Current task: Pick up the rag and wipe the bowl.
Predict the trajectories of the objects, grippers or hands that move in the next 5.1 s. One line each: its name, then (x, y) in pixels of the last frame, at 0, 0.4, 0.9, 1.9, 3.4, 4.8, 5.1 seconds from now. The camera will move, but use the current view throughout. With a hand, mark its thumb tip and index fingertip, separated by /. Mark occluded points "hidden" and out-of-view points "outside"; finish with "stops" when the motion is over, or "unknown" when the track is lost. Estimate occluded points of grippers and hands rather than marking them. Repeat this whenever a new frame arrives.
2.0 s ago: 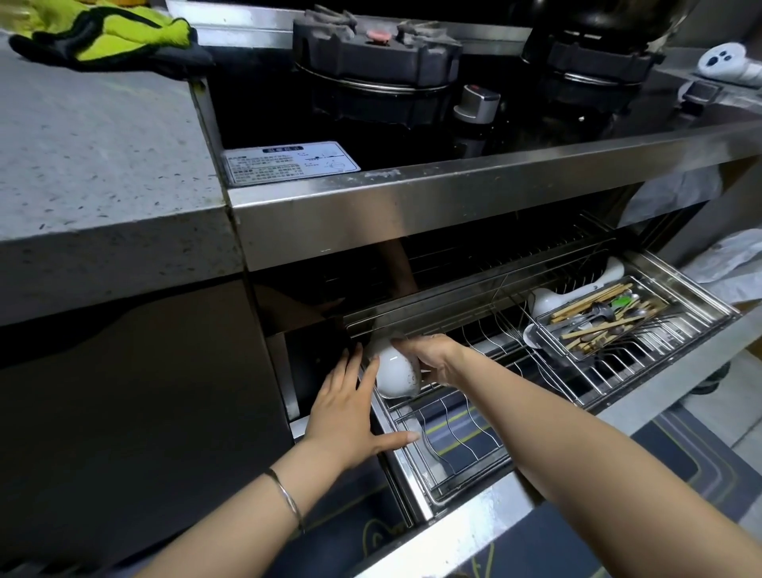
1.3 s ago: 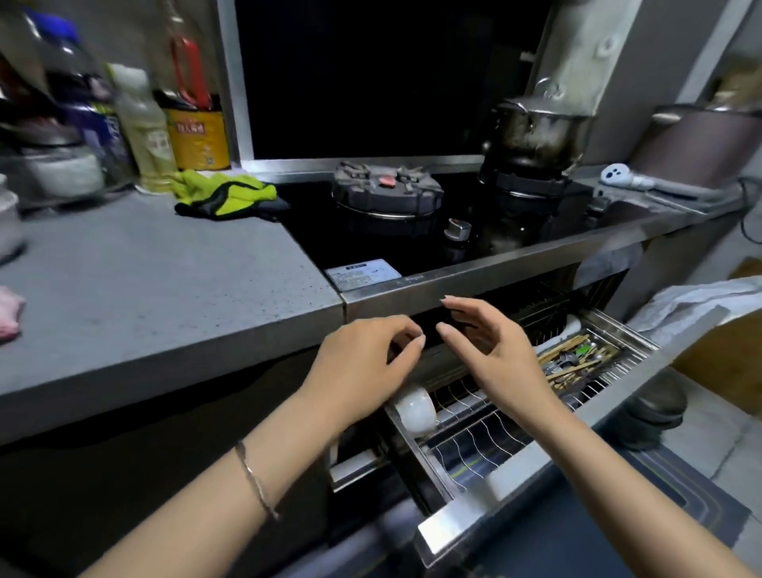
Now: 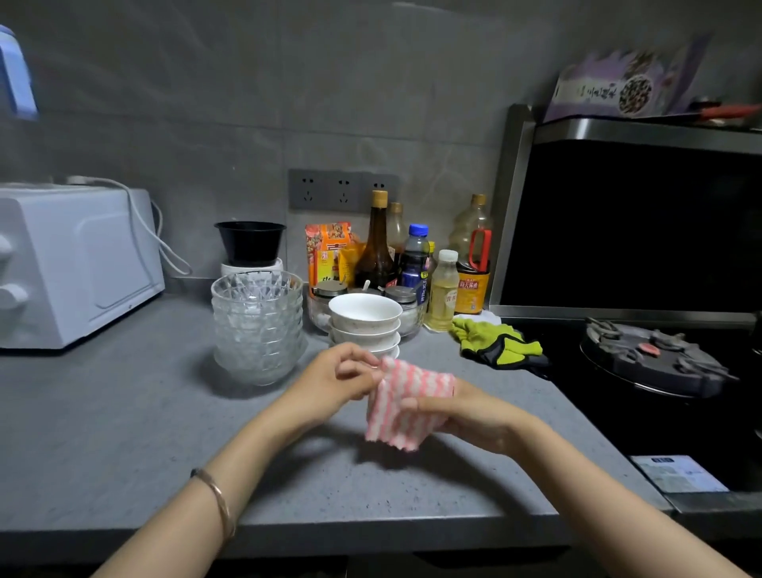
white ceramic bowl: (364, 312) (375, 313) (371, 308) (285, 357) (285, 383) (261, 375) (282, 385)
pink and white striped rag: (407, 404) (415, 366) (440, 344) (288, 357) (304, 353) (259, 372) (283, 334)
left hand: (381, 378)/(380, 369) (382, 313)/(380, 295) (377, 309)/(371, 308) (254, 308)/(292, 339) (242, 313)/(253, 347) (226, 307)/(233, 341) (244, 317)/(254, 346)
right hand: (400, 411)/(389, 396) (428, 340)/(402, 359) (459, 313)/(431, 331) (270, 363)/(272, 326) (298, 314)/(275, 341) (255, 375)/(258, 317) (281, 315)/(262, 331)

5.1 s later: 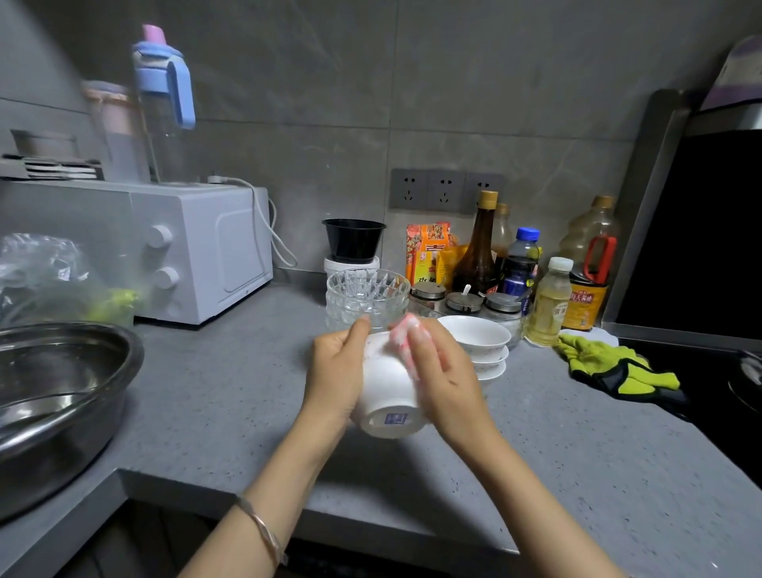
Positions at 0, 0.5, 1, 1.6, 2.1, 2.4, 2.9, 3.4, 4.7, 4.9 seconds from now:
white ceramic bowl: (389, 386) (399, 395) (369, 375) (403, 382) (380, 366) (395, 386) (408, 386) (366, 364) (374, 374) (399, 379)
pink and white striped rag: (406, 340) (417, 347) (375, 379) (439, 343) (411, 365) (414, 345) (431, 334) (383, 371) (391, 363) (426, 345)
left hand: (366, 317)/(377, 348) (403, 311)/(396, 371) (354, 306)/(367, 341) (363, 310)/(379, 345) (338, 302)/(357, 332) (370, 312)/(386, 345) (379, 300)/(384, 358) (346, 305)/(353, 343) (354, 305)/(371, 343) (368, 310)/(383, 344)
right hand: (410, 322)/(386, 335) (412, 322)/(405, 371) (387, 375)/(383, 318) (438, 306)/(416, 351) (416, 368)/(413, 313) (417, 327)/(390, 318) (429, 302)/(422, 356) (391, 389)/(383, 327) (395, 379)/(390, 318) (433, 322)/(402, 295)

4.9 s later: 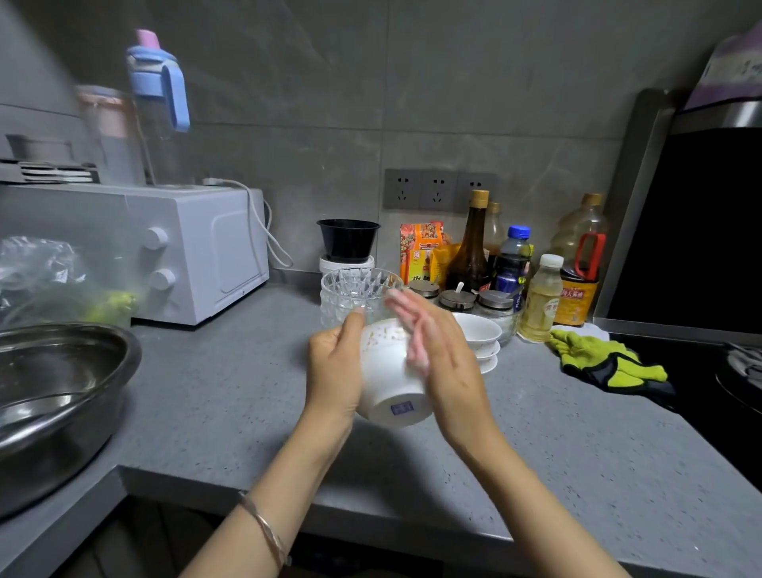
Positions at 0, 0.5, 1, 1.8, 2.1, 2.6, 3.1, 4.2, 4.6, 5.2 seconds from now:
white ceramic bowl: (391, 373) (399, 386) (373, 366) (397, 384) (383, 359) (398, 353) (391, 382) (385, 396) (405, 376) (405, 377)
pink and white striped rag: (416, 340) (426, 349) (391, 347) (423, 348) (396, 382) (388, 385) (412, 375) (406, 390) (389, 412) (394, 406)
left hand: (360, 307)/(375, 340) (383, 304)/(381, 355) (357, 308)/(368, 338) (378, 362)/(398, 364) (361, 340)/(380, 331) (364, 338)/(379, 318) (372, 350)/(388, 334) (370, 368)/(387, 367) (380, 361)/(392, 343) (382, 364)/(394, 343)
right hand: (421, 317)/(392, 291) (424, 320)/(409, 353) (406, 343)/(397, 294) (425, 327)/(416, 352) (392, 388)/(389, 371) (382, 436)/(365, 379) (434, 410)/(424, 390) (446, 425)/(417, 405) (392, 431)/(385, 427) (399, 436)/(390, 428)

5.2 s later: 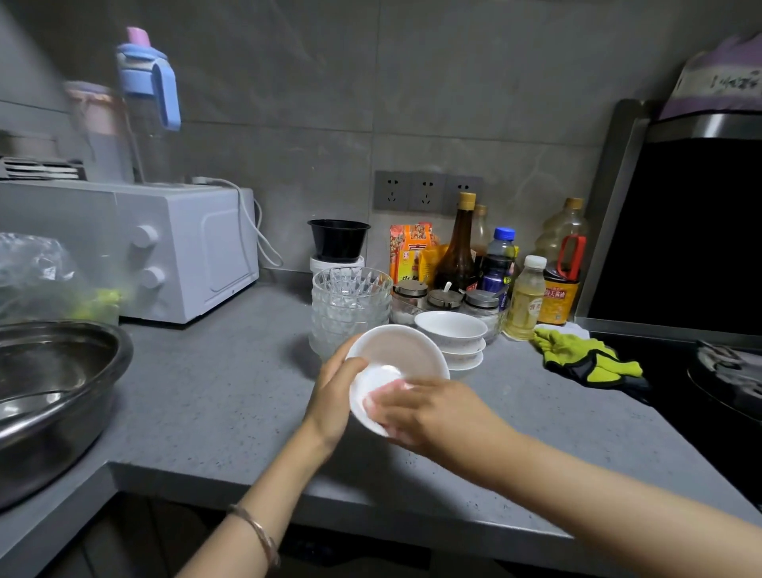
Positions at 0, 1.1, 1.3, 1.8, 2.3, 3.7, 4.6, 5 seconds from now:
white ceramic bowl: (395, 371) (405, 377) (399, 408) (397, 385) (402, 376) (389, 372) (402, 398) (408, 409)
pink and white striped rag: (385, 399) (392, 420) (409, 388) (407, 400) (385, 397) (392, 407) (432, 378) (446, 381)
left hand: (372, 358)/(385, 338) (380, 374)/(394, 350) (384, 380)/(406, 363) (376, 356)/(396, 348) (369, 355)/(392, 352) (364, 354)/(382, 365) (400, 311)/(403, 361) (407, 313)/(399, 378)
right hand: (389, 427)/(380, 421) (388, 425)/(390, 438) (447, 406)/(417, 390) (442, 444)/(397, 413) (384, 467)/(381, 422) (371, 413)/(384, 387) (399, 354)/(409, 376) (420, 349)/(415, 372)

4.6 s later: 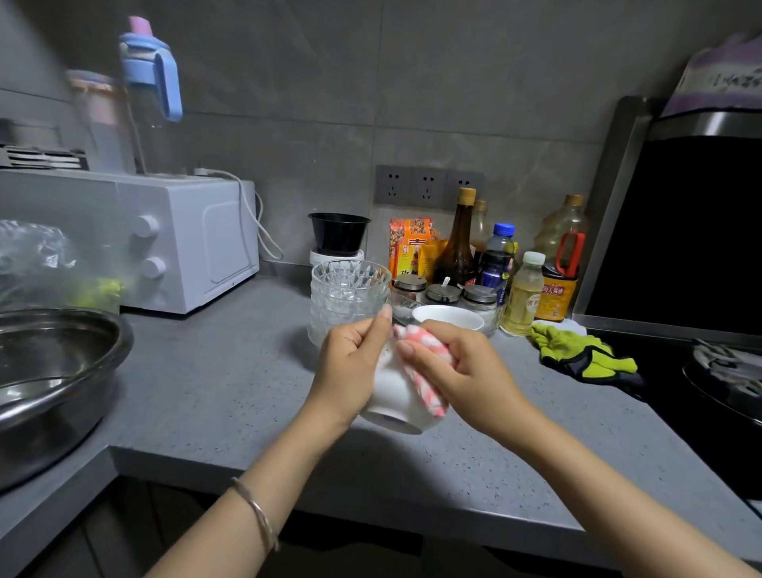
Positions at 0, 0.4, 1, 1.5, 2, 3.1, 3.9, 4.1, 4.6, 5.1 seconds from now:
white ceramic bowl: (396, 387) (402, 397) (408, 387) (412, 384) (412, 370) (415, 368) (405, 344) (399, 346) (389, 357) (403, 359)
pink and white striped rag: (426, 368) (440, 371) (448, 359) (453, 358) (467, 352) (471, 353) (459, 372) (493, 321) (402, 347) (435, 360)
left hand: (396, 302)/(398, 351) (403, 304)/(394, 368) (406, 298)/(398, 363) (390, 305)/(403, 353) (376, 301)/(402, 339) (381, 298)/(410, 323) (362, 316)/(395, 318) (353, 320)/(382, 320) (363, 320)/(392, 341) (371, 316)/(399, 343)
right hand: (395, 344)/(404, 366) (415, 339)/(410, 362) (425, 329)/(412, 357) (432, 323)/(414, 350) (445, 312)/(418, 340) (447, 301)/(425, 335) (470, 332)/(435, 352) (517, 302)/(474, 298) (400, 359)/(396, 316) (436, 336)/(425, 294)

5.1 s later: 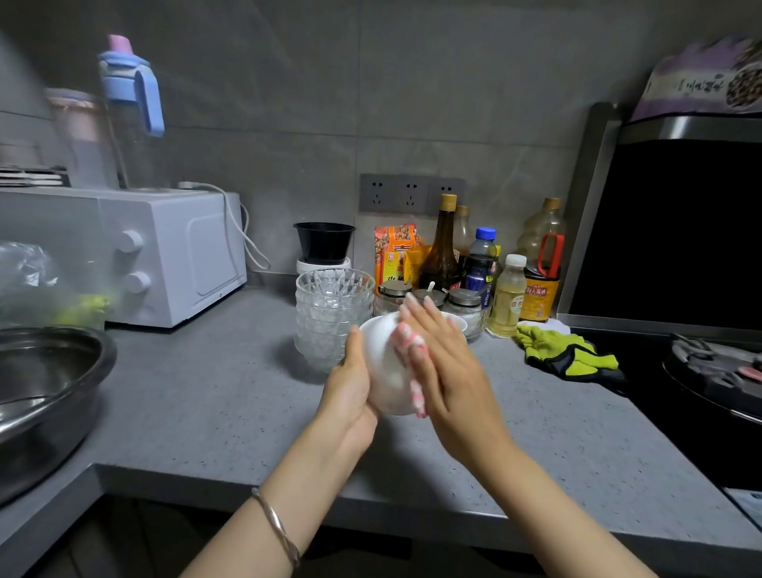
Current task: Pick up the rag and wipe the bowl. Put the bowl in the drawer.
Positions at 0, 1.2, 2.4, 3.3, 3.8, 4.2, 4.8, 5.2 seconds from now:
white ceramic bowl: (387, 364) (457, 418) outside outside outside outside outside hidden
pink and white striped rag: (412, 364) (504, 458) stops
left hand: (353, 322)/(383, 348) (416, 358)/(433, 374) outside outside outside outside outside (470, 421)/(463, 400)
right hand: (414, 340)/(402, 300) (527, 395)/(511, 385) outside outside outside outside outside (538, 440)/(540, 397)

